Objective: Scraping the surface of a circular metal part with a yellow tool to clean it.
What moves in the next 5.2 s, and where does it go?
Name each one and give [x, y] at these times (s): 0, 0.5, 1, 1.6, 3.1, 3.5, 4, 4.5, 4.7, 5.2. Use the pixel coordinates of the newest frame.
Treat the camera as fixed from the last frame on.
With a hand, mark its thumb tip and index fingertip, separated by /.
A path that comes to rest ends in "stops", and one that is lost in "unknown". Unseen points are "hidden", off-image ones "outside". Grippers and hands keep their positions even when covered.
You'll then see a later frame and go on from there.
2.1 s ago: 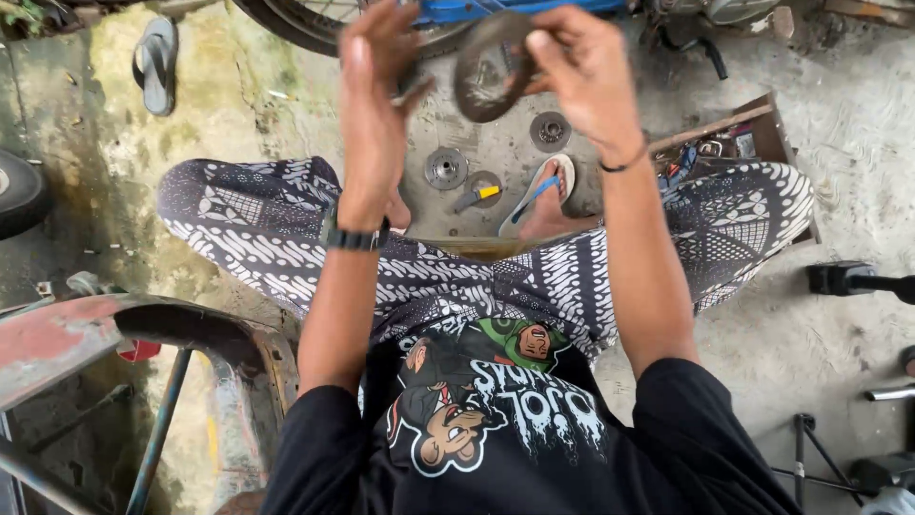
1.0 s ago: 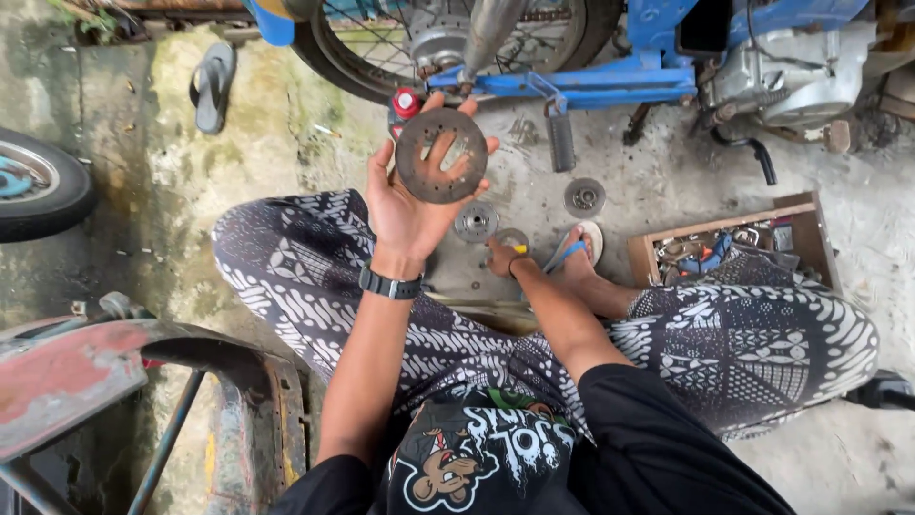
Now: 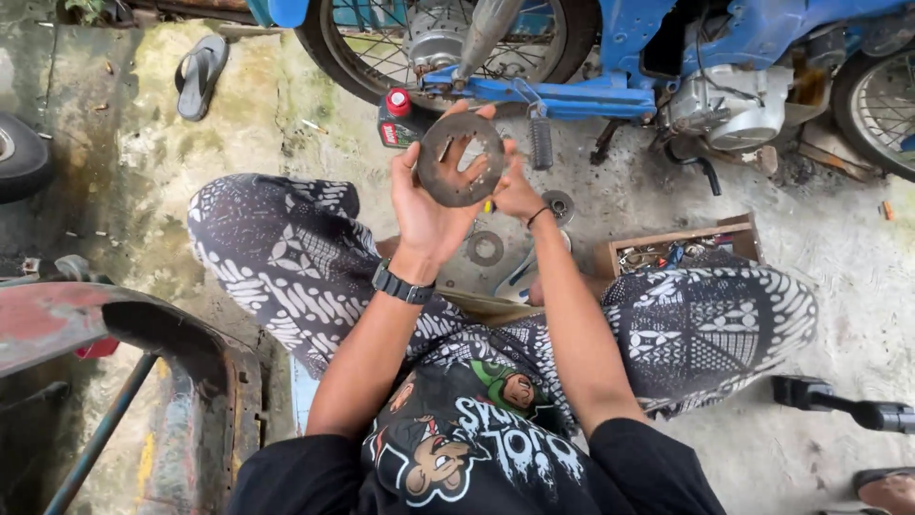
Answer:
dark metal clutch plate ring: [460, 160] [487, 140] [547, 180] [560, 227] [546, 239] [545, 250] stops
yellow utility knife: [490, 203] [628, 135] [638, 208] [617, 310] [564, 320] [583, 304] [585, 305] [583, 305] [590, 298] [586, 296]
left hand: [411, 145]/[457, 108] [428, 116]/[495, 76] [497, 159]/[562, 112] [504, 198]/[582, 158] [495, 215]/[559, 186] [496, 226]/[554, 202] stops
right hand: [491, 195]/[502, 167] [618, 157]/[608, 106] [610, 209]/[610, 164] [588, 289]/[594, 252] [546, 301]/[565, 275] [562, 289]/[578, 266] stops

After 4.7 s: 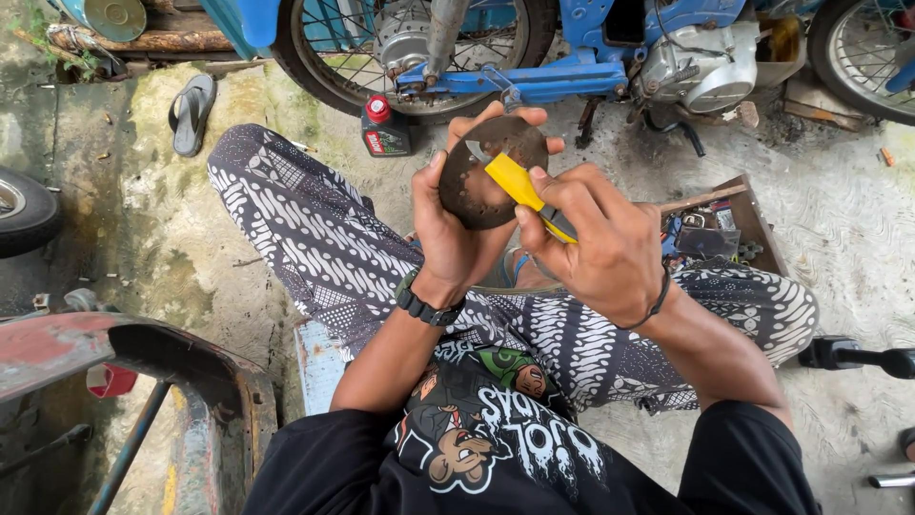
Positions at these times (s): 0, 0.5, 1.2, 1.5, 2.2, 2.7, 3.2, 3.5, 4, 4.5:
dark metal clutch plate ring: [493, 172] [490, 172] [489, 177] [491, 176] [497, 175] [494, 177] [494, 179] [496, 180] [496, 182] [503, 189]
yellow utility knife: [528, 195] [524, 194] [517, 209] [538, 182] [539, 170] [537, 166] [534, 170] [532, 185] [531, 184] [535, 203]
left hand: [440, 155]/[498, 124] [440, 153]/[495, 123] [438, 155]/[495, 123] [439, 155]/[503, 119] [450, 154]/[511, 123] [448, 155]/[507, 126] [450, 157]/[505, 129] [451, 159]/[508, 131] [446, 161]/[505, 128] [461, 163]/[513, 140]
right hand: [519, 212]/[533, 189] [515, 213]/[529, 188] [507, 221]/[524, 195] [542, 196]/[545, 170] [534, 187]/[535, 164] [534, 184]/[535, 161] [531, 189]/[532, 169] [527, 197]/[531, 173] [519, 197]/[531, 183] [528, 198]/[535, 184]

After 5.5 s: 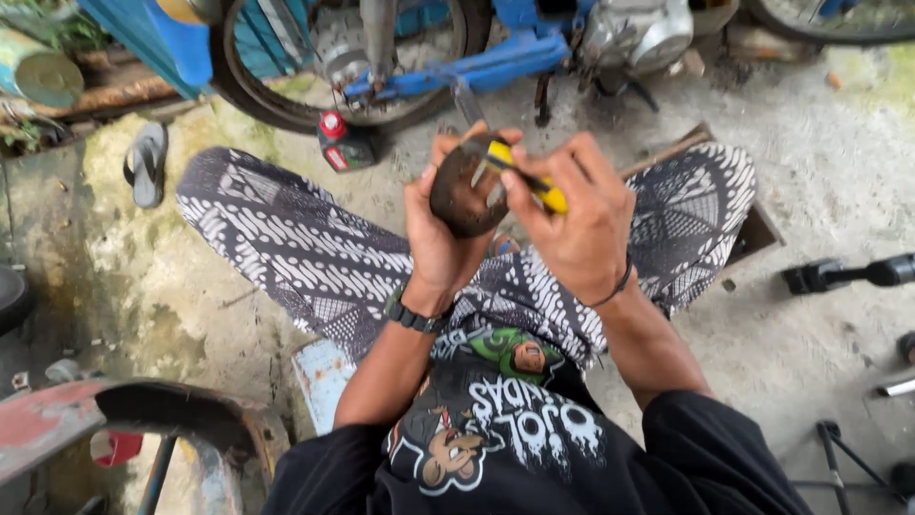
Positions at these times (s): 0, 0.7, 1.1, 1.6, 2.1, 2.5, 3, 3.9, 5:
dark metal clutch plate ring: [472, 185] [476, 180] [483, 185] [499, 198] [515, 153] [507, 163] [489, 181] [495, 191] [488, 194]
yellow utility knife: [525, 173] [525, 166] [527, 179] [549, 186] [556, 157] [542, 165] [516, 185] [523, 191] [524, 187]
left hand: [430, 172]/[477, 140] [435, 161]/[477, 143] [441, 168]/[485, 147] [462, 178]/[503, 158] [485, 130]/[518, 134] [476, 141]/[510, 138] [453, 160]/[494, 149] [459, 170]/[496, 161] [455, 175]/[491, 167]
right hand: [503, 184]/[514, 176] [502, 171]/[523, 182] [503, 179]/[528, 184] [522, 178]/[546, 193] [534, 143]/[564, 160] [518, 154]/[545, 170] [493, 171]/[526, 184] [501, 180]/[531, 192] [497, 182]/[528, 195]

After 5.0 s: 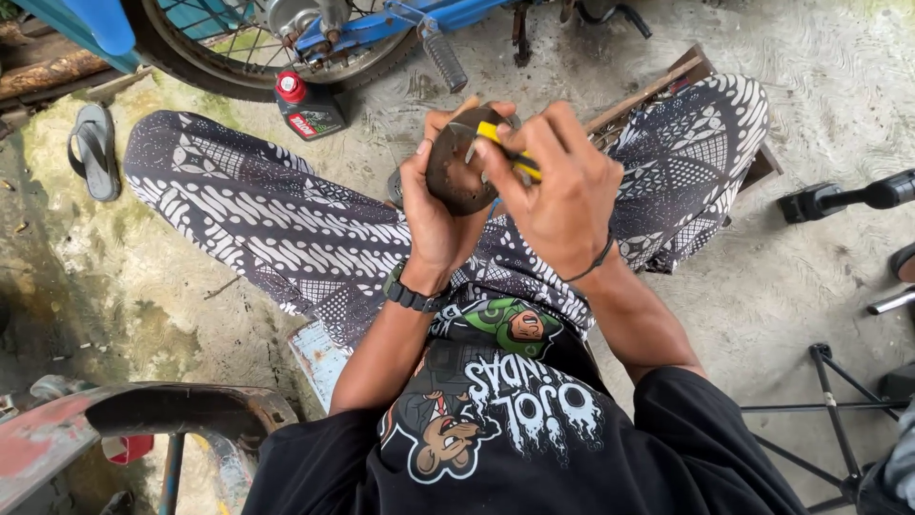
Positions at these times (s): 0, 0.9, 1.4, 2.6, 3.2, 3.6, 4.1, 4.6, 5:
dark metal clutch plate ring: [467, 160] [470, 164] [470, 161] [466, 167] [466, 166] [466, 163] [463, 163] [460, 166] [448, 151]
yellow utility knife: [508, 149] [507, 156] [509, 150] [510, 156] [494, 169] [505, 152] [516, 146] [510, 156] [562, 155]
left hand: [427, 142]/[467, 127] [428, 145]/[466, 137] [427, 142]/[467, 136] [422, 147]/[469, 133] [422, 148]/[462, 145] [425, 145]/[467, 135] [420, 146]/[458, 137] [417, 148]/[457, 138] [390, 139]/[450, 90]
right hand: [476, 146]/[513, 156] [476, 155]/[515, 165] [476, 152]/[518, 165] [478, 158]/[520, 168] [474, 157]/[514, 169] [471, 151]/[513, 162] [484, 140]/[516, 148] [482, 146]/[520, 156] [533, 146]/[549, 136]

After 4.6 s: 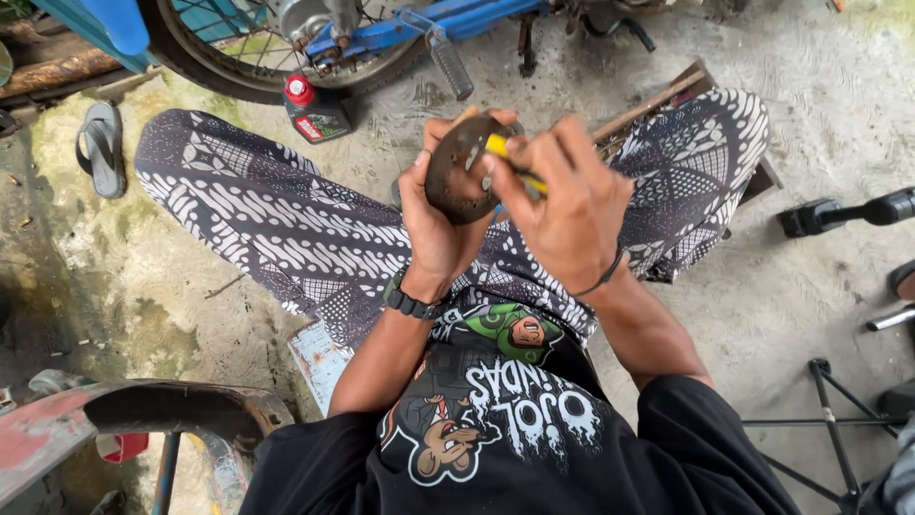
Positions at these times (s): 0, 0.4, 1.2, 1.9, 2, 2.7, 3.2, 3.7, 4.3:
dark metal clutch plate ring: [467, 170] [456, 156] [440, 143] [430, 147] [428, 149] [415, 163] [412, 163] [410, 157] [403, 153]
yellow utility knife: [516, 162] [567, 163] [528, 172] [511, 190] [520, 184] [507, 190] [509, 184] [500, 181] [489, 190]
left hand: [426, 151]/[465, 143] [399, 142]/[459, 96] [381, 135]/[439, 74] [367, 140]/[433, 86] [367, 144]/[430, 90] [353, 160]/[410, 107] [351, 159]/[405, 108] [348, 155]/[407, 100] [338, 155]/[393, 95]
right hand: [489, 151]/[526, 162] [539, 153]/[555, 144] [510, 162]/[520, 168] [483, 174]/[510, 181] [483, 174]/[512, 182] [469, 184]/[496, 189] [469, 180]/[498, 190] [471, 177]/[498, 185] [461, 184]/[496, 193]

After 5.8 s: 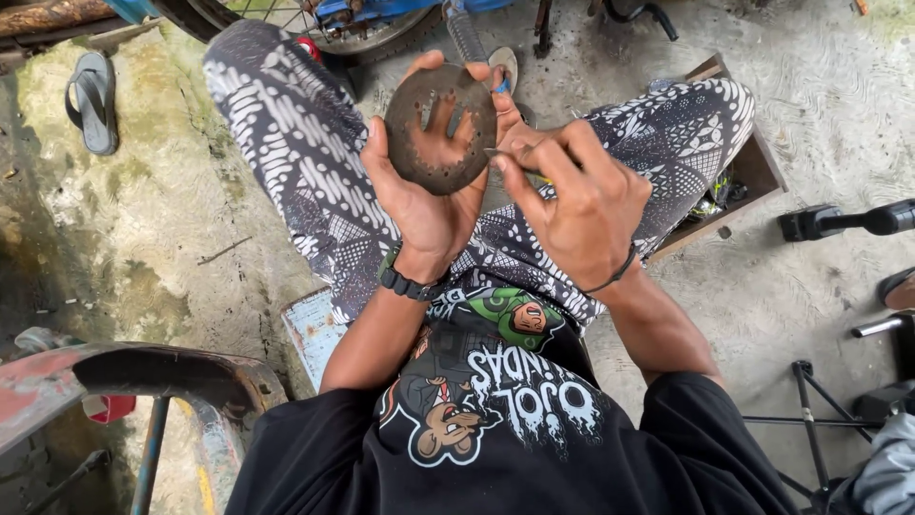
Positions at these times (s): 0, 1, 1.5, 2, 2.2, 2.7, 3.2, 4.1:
dark metal clutch plate ring: [440, 129] [444, 126] [443, 124] [441, 124] [441, 123] [439, 122] [443, 119] [489, 162]
yellow utility knife: [530, 170] [537, 174] [530, 174] [529, 173] [530, 163] [528, 165] [563, 166] [575, 138]
left hand: [376, 121]/[437, 69] [379, 119]/[441, 63] [377, 118]/[438, 60] [376, 121]/[434, 63] [376, 121]/[432, 64] [373, 119]/[432, 62] [372, 121]/[430, 51] [425, 144]/[470, 82]
right hand: [492, 158]/[523, 169] [497, 152]/[534, 170] [491, 157]/[526, 172] [490, 155]/[524, 170] [491, 155]/[526, 165] [486, 159]/[521, 169] [529, 155]/[548, 149] [537, 137]/[530, 139]

